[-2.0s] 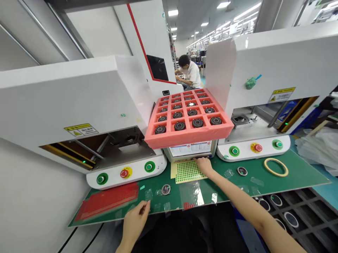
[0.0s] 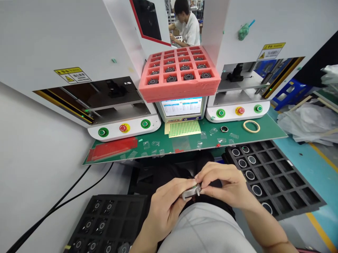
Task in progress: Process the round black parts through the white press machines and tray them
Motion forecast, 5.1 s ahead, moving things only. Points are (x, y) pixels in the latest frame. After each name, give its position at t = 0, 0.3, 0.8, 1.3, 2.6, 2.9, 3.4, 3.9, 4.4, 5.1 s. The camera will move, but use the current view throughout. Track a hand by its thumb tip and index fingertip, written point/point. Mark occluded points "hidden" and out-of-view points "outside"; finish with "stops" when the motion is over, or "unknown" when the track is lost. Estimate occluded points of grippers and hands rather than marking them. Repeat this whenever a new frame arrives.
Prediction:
round black part with silver rim: (191, 191) (192, 194) (191, 191) (190, 196) (179, 182) (165, 158) (171, 155) (182, 157) (176, 156) (182, 165)
small red tape piece: hidden hidden hidden hidden (195, 182) hidden hidden hidden (161, 185) (163, 187)
small clear film piece: hidden hidden hidden hidden hidden hidden hidden (199, 142) (199, 145) (194, 159)
left hand: (188, 197)/(197, 185) (188, 198)/(198, 186) (188, 195)/(198, 184) (184, 202)/(194, 187) (172, 182)/(175, 170) (163, 163)/(164, 154) (171, 161)/(172, 150) (180, 161)/(183, 153) (177, 156)/(179, 155) (182, 159)/(188, 163)
right hand: (200, 192)/(201, 192) (200, 195)/(203, 196) (200, 193)/(201, 192) (201, 194)/(200, 194) (201, 184)/(195, 188) (178, 200)/(179, 200) (170, 200)/(174, 197) (183, 191)/(187, 180) (199, 147)/(198, 151) (199, 156)/(204, 164)

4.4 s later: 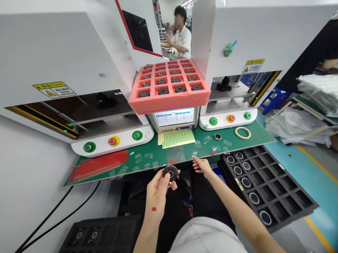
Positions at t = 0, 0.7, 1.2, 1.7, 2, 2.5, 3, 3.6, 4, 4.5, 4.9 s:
round black part with silver rim: (170, 173) (175, 185) (174, 187) (170, 187) (171, 186) (170, 187) (169, 188) (170, 186) (150, 144) (157, 95) (152, 161)
small red tape piece: (154, 209) (157, 211) (162, 220) (164, 223) (166, 225) (166, 228) (164, 227) (158, 222) (133, 173) (135, 113) (126, 183)
small clear film piece: (194, 155) (189, 176) (178, 186) (174, 185) hidden hidden hidden hidden (202, 173) hidden hidden
left hand: (172, 172)/(174, 170) (177, 175)/(184, 179) (168, 177)/(184, 176) (167, 181)/(181, 174) (166, 181)/(180, 173) (165, 186)/(178, 174) (179, 186)/(180, 176) (168, 180)/(180, 176) (155, 141)/(158, 141) (159, 95)/(157, 94) (152, 160)/(151, 157)
right hand: (195, 157)/(193, 161) (194, 172)/(201, 179) (182, 184)/(188, 193) (178, 184)/(185, 194) (175, 188)/(182, 196) (175, 186)/(180, 195) (176, 182)/(185, 191) (180, 187)/(184, 196) (206, 172)/(210, 182) (203, 161)/(206, 167) (190, 151)/(191, 151)

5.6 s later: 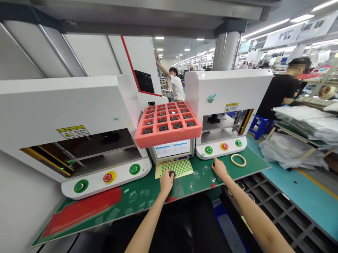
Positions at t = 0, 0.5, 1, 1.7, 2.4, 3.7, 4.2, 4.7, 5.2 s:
round black part with silver rim: (214, 165) (195, 185) (178, 231) (185, 248) (186, 247) (179, 214) (180, 216) (185, 181) (182, 172)
small red tape piece: (153, 219) (171, 214) outside outside outside hidden outside outside outside
small red tape piece: hidden hidden (185, 225) hidden hidden hidden outside (163, 248) (155, 252)
left hand: (174, 171)/(172, 170) (186, 189)/(197, 196) (181, 228)/(185, 221) outside/(193, 238) outside/(192, 234) (177, 222)/(180, 207) (182, 216)/(185, 207) (169, 212)/(173, 203) (164, 224)/(170, 221)
right hand: (210, 161)/(212, 159) (194, 188)/(198, 175) (193, 232)/(191, 228) (194, 248)/(195, 245) (196, 246)/(194, 246) outside/(183, 251) (189, 208)/(191, 207) (183, 178)/(184, 177) (180, 166)/(181, 164)

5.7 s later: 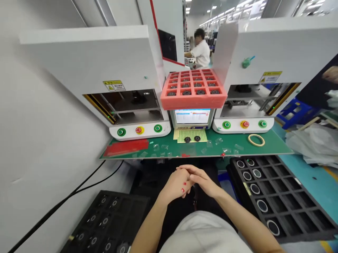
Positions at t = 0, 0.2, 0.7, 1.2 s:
small red tape piece: (183, 190) (186, 205) (189, 212) (178, 200)
small red tape piece: (184, 183) (187, 197) (192, 204) (180, 193)
left hand: (194, 181)/(188, 195) (192, 197)/(190, 206) (194, 209)/(193, 216) (189, 189)/(186, 200)
right hand: (190, 178)/(180, 171) (188, 197)/(178, 179) (192, 210)/(183, 188) (190, 193)/(187, 182)

